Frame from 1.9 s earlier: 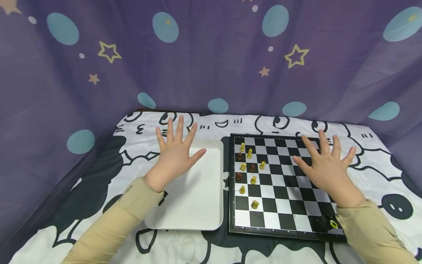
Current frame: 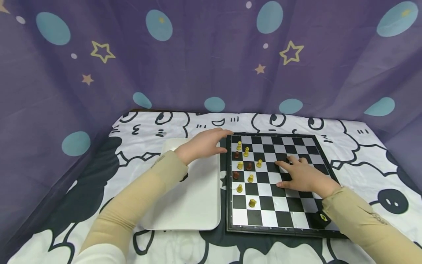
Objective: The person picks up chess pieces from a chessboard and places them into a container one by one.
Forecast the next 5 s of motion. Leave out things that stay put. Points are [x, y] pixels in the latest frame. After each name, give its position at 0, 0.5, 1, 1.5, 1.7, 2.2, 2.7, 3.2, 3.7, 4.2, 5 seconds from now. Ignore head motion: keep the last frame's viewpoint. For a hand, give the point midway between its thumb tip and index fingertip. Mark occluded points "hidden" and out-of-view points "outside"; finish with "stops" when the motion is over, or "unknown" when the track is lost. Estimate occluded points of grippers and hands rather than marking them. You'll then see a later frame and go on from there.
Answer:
yellow chess pawn: [239, 146] [239, 146] [239, 146] [240, 147] [240, 147] [240, 147] [240, 147] [241, 144] [237, 141] [226, 144] [211, 150]
left hand: [225, 142] [232, 141] [236, 143] [236, 146] [236, 146] [236, 146] [236, 146] [237, 144] [233, 142] [223, 143] [207, 150]

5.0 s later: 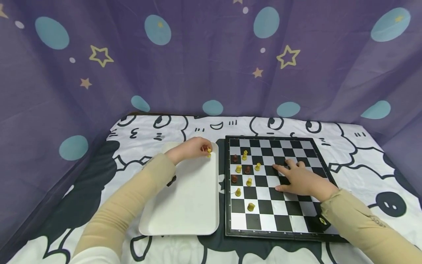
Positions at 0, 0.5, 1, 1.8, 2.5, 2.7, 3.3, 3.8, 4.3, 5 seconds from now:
left hand: [205, 153] [204, 158] [204, 158] [202, 154] [208, 152] [210, 151] [223, 150] [230, 153] [230, 156] [231, 157]

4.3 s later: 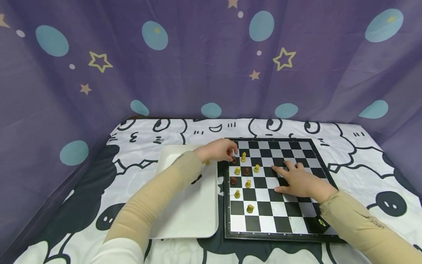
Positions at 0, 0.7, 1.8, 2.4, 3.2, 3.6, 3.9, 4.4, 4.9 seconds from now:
dark brown chess pawn: [234, 161] [234, 160] [234, 158] [230, 155] [220, 155] [214, 159] [211, 162] [209, 167] [207, 170]
left hand: [229, 158] [229, 159] [230, 156] [226, 154] [217, 156] [211, 158] [208, 162] [204, 167] [203, 169]

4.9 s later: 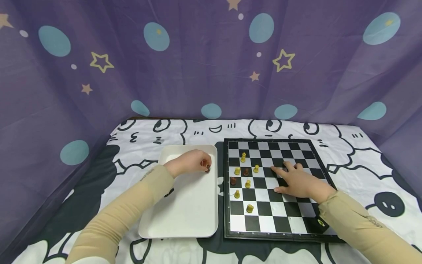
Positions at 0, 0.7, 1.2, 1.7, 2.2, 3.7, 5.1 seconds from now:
left hand: [203, 169] [202, 170] [200, 166] [200, 164] [204, 161] [233, 165] [235, 172]

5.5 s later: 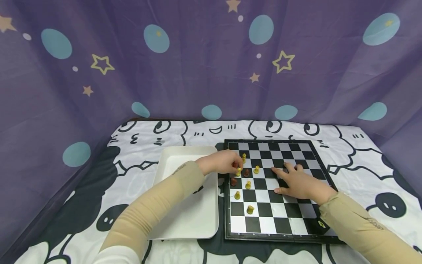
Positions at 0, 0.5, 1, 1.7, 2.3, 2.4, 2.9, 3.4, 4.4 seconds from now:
yellow chess pawn: [238, 172] [237, 170] [234, 167] [224, 163] [214, 160] [212, 160] [204, 160] [200, 161] [200, 162]
left hand: [235, 172] [234, 169] [231, 165] [222, 162] [210, 160] [208, 160] [200, 159] [196, 161] [196, 162]

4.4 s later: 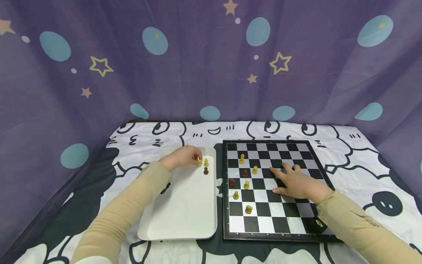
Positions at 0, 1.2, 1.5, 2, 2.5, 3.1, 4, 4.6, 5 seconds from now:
left hand: [195, 163] [192, 161] [192, 161] [196, 160] [204, 162] [218, 163] [229, 174] [229, 179] [229, 181]

